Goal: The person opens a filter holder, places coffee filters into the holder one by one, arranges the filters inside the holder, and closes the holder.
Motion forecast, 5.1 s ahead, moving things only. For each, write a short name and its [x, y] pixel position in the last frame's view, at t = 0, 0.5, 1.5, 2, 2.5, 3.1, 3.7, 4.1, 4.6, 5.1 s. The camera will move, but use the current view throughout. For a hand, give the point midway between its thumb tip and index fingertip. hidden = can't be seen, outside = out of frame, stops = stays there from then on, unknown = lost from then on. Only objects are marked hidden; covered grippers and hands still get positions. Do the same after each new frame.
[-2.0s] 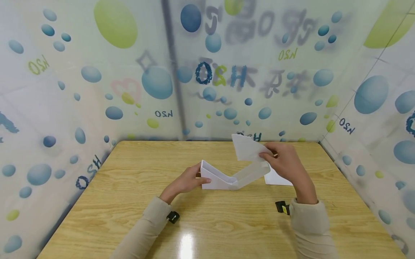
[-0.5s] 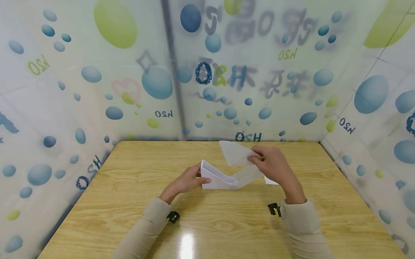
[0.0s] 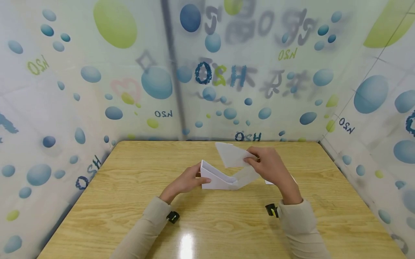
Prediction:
white fan-shaped coffee filter: [232, 155] [230, 157] [224, 160] [220, 163] [218, 165] [217, 166] [216, 168] stops
right hand: [242, 161] [240, 162] [232, 165] [229, 168] [225, 168] [224, 170] [222, 172] [221, 173] stops

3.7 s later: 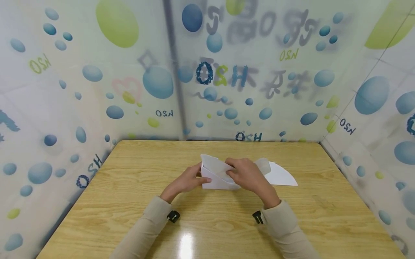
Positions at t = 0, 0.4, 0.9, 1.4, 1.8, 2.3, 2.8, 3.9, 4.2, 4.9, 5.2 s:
right hand: [222, 172] [222, 173] [222, 175] [220, 175] [219, 172] [218, 176] [217, 176] [217, 179] [216, 179] [217, 176] [220, 172]

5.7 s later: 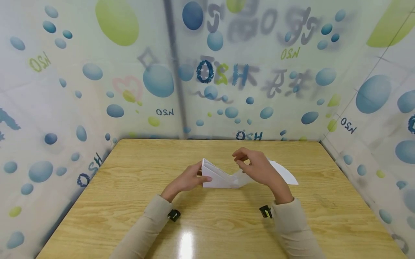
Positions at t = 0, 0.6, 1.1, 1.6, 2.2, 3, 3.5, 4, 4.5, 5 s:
right hand: [231, 160] [253, 147] [266, 146] [273, 152] [279, 165] [281, 173] stops

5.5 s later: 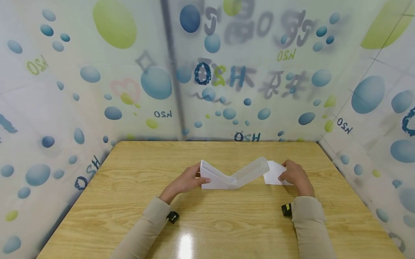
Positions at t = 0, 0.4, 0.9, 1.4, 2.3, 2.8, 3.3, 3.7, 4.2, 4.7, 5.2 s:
white fan-shaped coffee filter: [276, 173] [276, 172] [276, 171] [276, 167] [279, 158] [278, 155] [277, 151] [276, 147] [275, 145] [274, 142] [272, 139]
right hand: [279, 173] [280, 172] [284, 168] [284, 166] [287, 157] [287, 153] [286, 150] [286, 147] [283, 145] [285, 143] [282, 141]

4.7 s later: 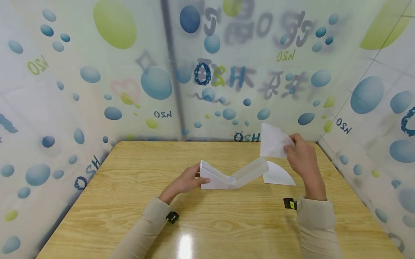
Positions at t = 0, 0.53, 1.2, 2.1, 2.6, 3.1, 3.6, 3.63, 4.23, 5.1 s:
white fan-shaped coffee filter: [274, 142] [272, 139] [264, 140] [254, 143] [249, 146] [245, 147] [241, 148] [240, 148] [236, 150] [224, 155]
right hand: [284, 144] [282, 141] [274, 142] [263, 144] [257, 145] [252, 147] [249, 148] [248, 148] [244, 150] [231, 156]

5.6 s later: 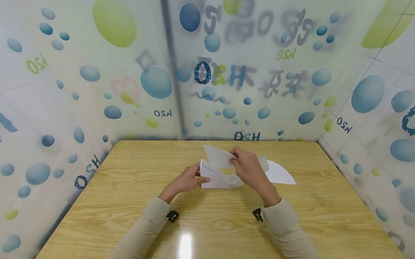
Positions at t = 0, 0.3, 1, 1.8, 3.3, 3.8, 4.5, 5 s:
white fan-shaped coffee filter: [220, 158] [217, 160] [214, 162] [213, 164] [213, 166] stops
right hand: [226, 158] [223, 160] [220, 163] [218, 168] stops

